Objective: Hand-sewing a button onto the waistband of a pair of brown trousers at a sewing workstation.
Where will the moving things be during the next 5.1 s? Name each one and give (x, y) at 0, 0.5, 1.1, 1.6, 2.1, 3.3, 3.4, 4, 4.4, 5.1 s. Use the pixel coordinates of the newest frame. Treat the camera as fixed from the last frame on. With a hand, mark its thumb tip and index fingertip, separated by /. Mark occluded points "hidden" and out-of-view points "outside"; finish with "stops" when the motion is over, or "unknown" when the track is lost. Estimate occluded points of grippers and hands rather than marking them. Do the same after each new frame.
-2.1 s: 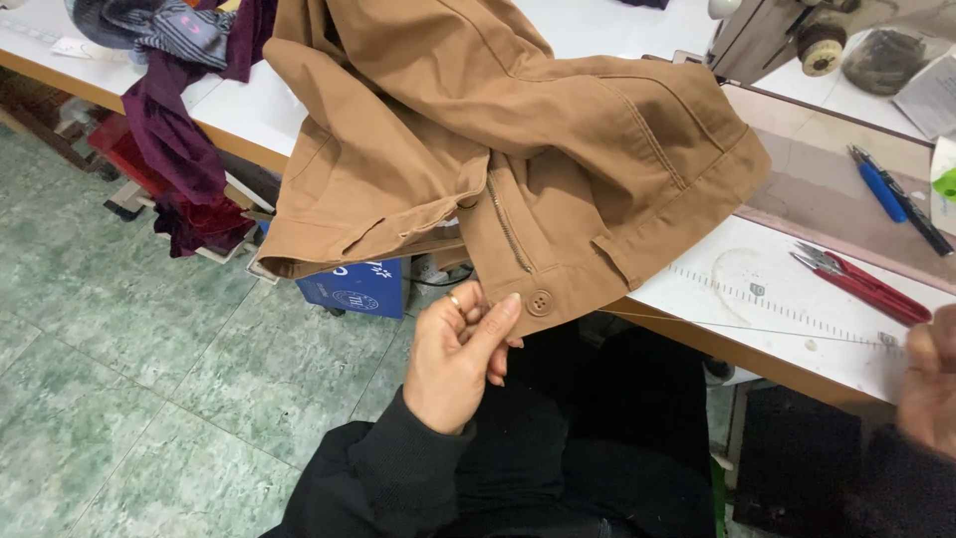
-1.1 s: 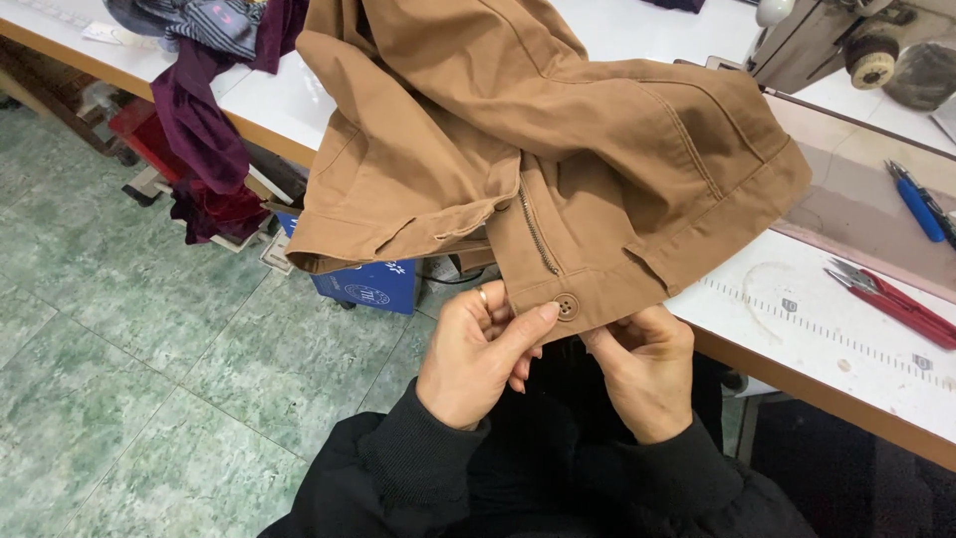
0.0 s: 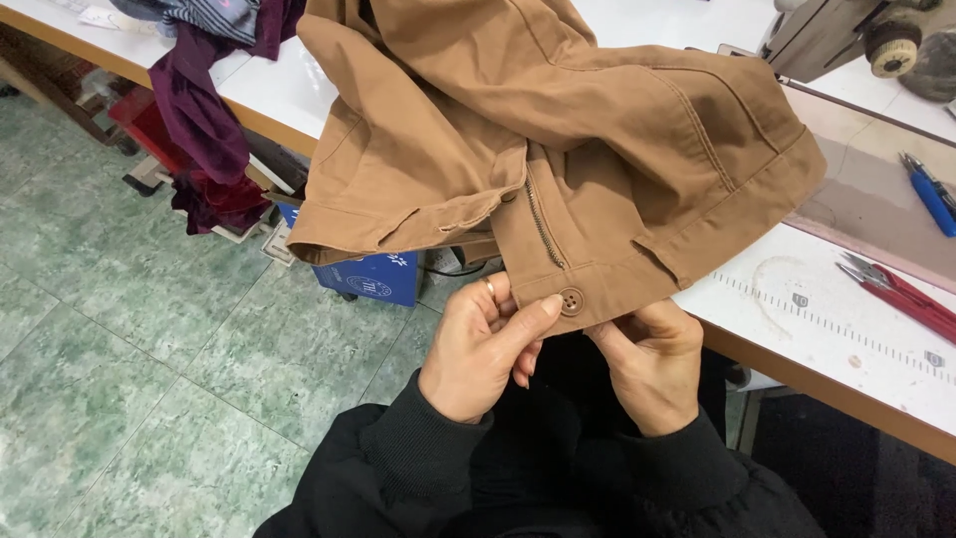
sewing needle with thread: hidden hidden hidden hidden (560, 296) (862, 302) (709, 294) (587, 314) stops
left hand: (563, 302)/(549, 319) (559, 303)/(548, 318) (558, 301)/(547, 318) (557, 301)/(557, 300) (558, 297)/(546, 309) (550, 302)/(541, 312) (554, 306)/(550, 306) (560, 312)/(545, 324) stops
right hand: (577, 311)/(587, 289) (577, 312)/(587, 291) (577, 312)/(586, 292) (593, 346)/(586, 327) (572, 299)/(571, 294) (842, 251)/(846, 258) (738, 286)/(739, 291) (609, 330)/(604, 335) (609, 332)/(609, 342) (610, 331)/(613, 341)

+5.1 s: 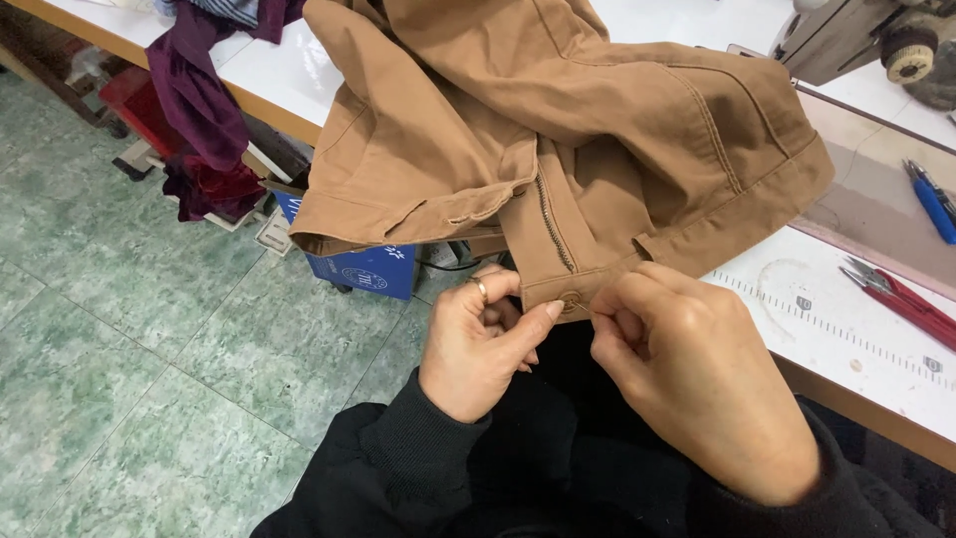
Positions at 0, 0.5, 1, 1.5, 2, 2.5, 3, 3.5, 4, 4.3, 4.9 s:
sewing needle with thread: (584, 308) (573, 301) (590, 305) hidden hidden hidden (671, 337) (793, 316) (923, 355) (608, 338) hidden
left hand: (561, 307)/(549, 316) (564, 308)/(544, 309) (568, 306)/(543, 313) (565, 304)/(522, 332) (562, 288)/(542, 324) (553, 283)/(539, 321) (551, 288)/(521, 332) (555, 290)/(541, 326) (550, 288)/(525, 325) (563, 294)/(558, 300) (564, 296)/(554, 310)
right hand: (609, 326)/(611, 335) (584, 306)/(593, 314) (606, 312)/(620, 324) (802, 200)/(808, 170) (568, 318)/(557, 292) (555, 319)/(566, 291) (679, 344)/(683, 348) (844, 312)/(834, 315) outside/(945, 367) (621, 347)/(622, 348) (576, 309)/(585, 286)

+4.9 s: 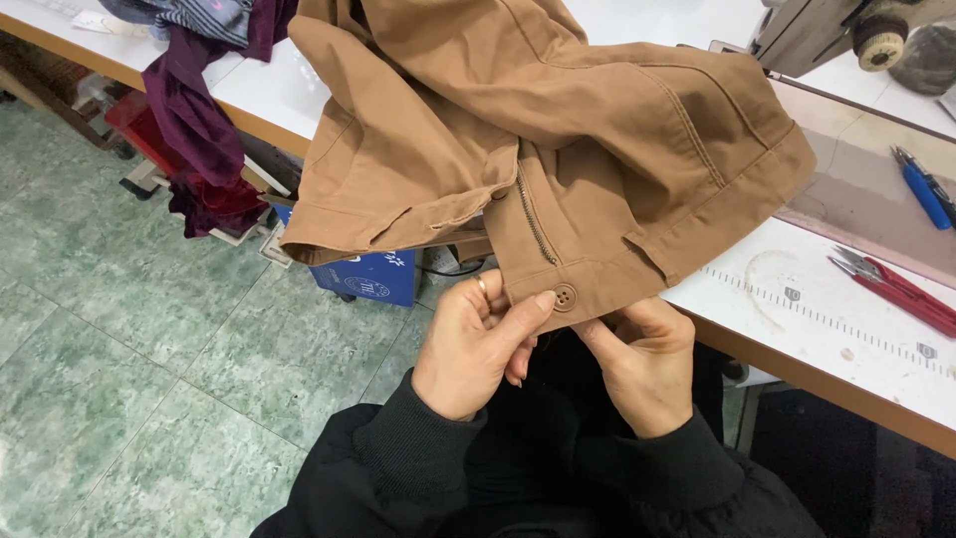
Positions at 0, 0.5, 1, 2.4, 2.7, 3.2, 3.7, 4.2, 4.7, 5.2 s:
left hand: (553, 299)/(546, 313) (555, 303)/(553, 309) (558, 300)/(544, 311) (551, 304)/(540, 319) (557, 306)/(534, 325) (556, 307)/(543, 314) (555, 306)/(544, 305) (551, 302)/(538, 309) (552, 298)/(523, 304) (554, 294)/(536, 316)
right hand: (568, 312)/(576, 288) (567, 308)/(577, 284) (624, 328)/(622, 326) (616, 318)/(614, 324) (606, 326)/(596, 329) (606, 322)/(620, 339) (597, 309)/(616, 322) (682, 248)/(676, 241) (564, 347)/(557, 333) (551, 317)/(553, 296)

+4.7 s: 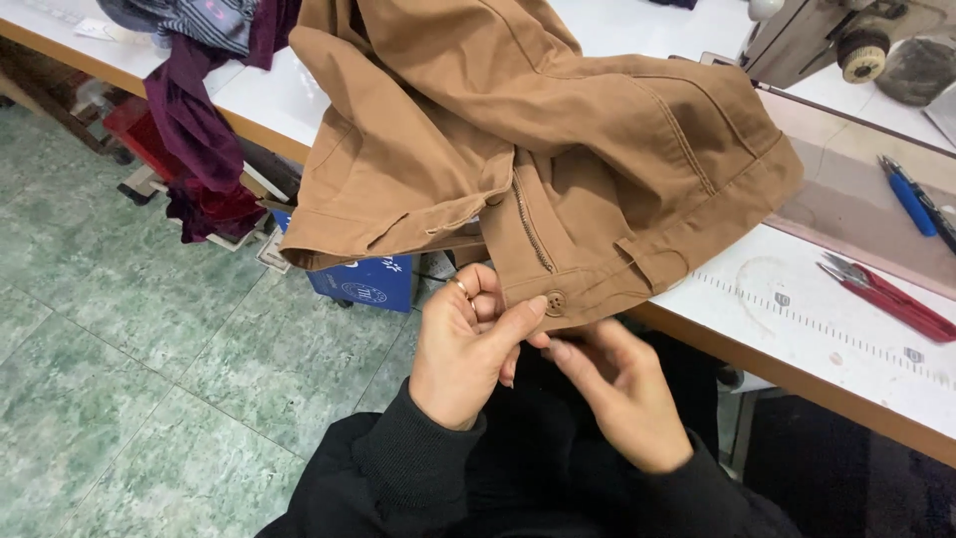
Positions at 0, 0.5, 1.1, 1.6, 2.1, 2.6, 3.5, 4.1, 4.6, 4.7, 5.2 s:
sewing needle with thread: hidden hidden hidden hidden (708, 312) (766, 325) hidden hidden hidden hidden hidden
left hand: (545, 302)/(517, 308) (547, 298)/(530, 319) (550, 287)/(522, 324) (536, 281)/(518, 318) (543, 289)/(497, 329) (544, 293)/(502, 332) (550, 300)/(553, 301) (554, 300)/(553, 306) (555, 299)/(550, 314) (554, 299)/(552, 310) (555, 302)/(555, 304)
right hand: (557, 351)/(550, 337) (545, 322)/(547, 300) (552, 312)/(562, 288) (545, 333)/(545, 326) (738, 323)/(741, 325) (809, 278)/(795, 294) (578, 315)/(582, 303) (577, 314)/(581, 292) (580, 308)/(582, 293) (580, 308)/(582, 293) (570, 307)/(580, 286)

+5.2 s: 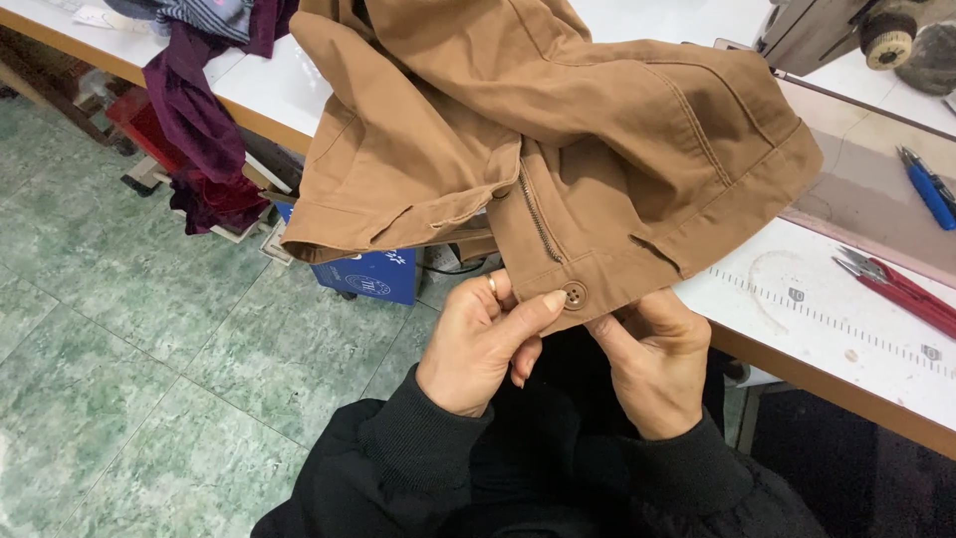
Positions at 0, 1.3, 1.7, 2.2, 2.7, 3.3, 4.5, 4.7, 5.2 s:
sewing needle with thread: hidden hidden (563, 294) (690, 272) (804, 297) (580, 312) (573, 303) (574, 304) hidden
left hand: (562, 299)/(562, 302) (557, 297)/(545, 308) (557, 295)/(553, 302) (553, 295)/(545, 299) (551, 303)/(544, 308) (555, 306)/(536, 318) (550, 306)/(538, 303) (553, 307)/(540, 305) (552, 302)/(510, 322)
right hand: (577, 305)/(588, 283) (604, 334)/(601, 321) (574, 300)/(572, 295) (833, 218)/(831, 220) (839, 256)/(837, 272) (607, 333)/(594, 334) (590, 314)/(608, 325) (587, 309)/(608, 327) (734, 223)/(752, 187)

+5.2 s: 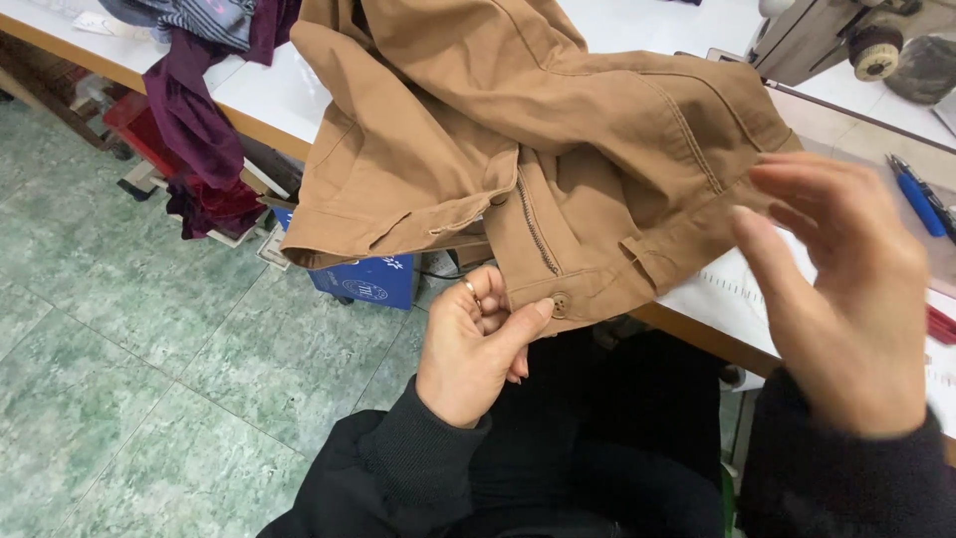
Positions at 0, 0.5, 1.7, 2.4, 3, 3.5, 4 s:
sewing needle with thread: hidden hidden hidden (796, 340) (872, 320) (924, 306) (928, 304)
left hand: (550, 303)/(509, 322) (549, 295)/(523, 311) (542, 289)/(531, 305) (529, 292)/(490, 320) (549, 296)/(553, 302) (560, 299)/(534, 326) (557, 297)/(543, 318)
right hand: (728, 224)/(745, 190) (557, 320)/(556, 309) (536, 315)/(529, 297) (803, 343)/(801, 349) unknown

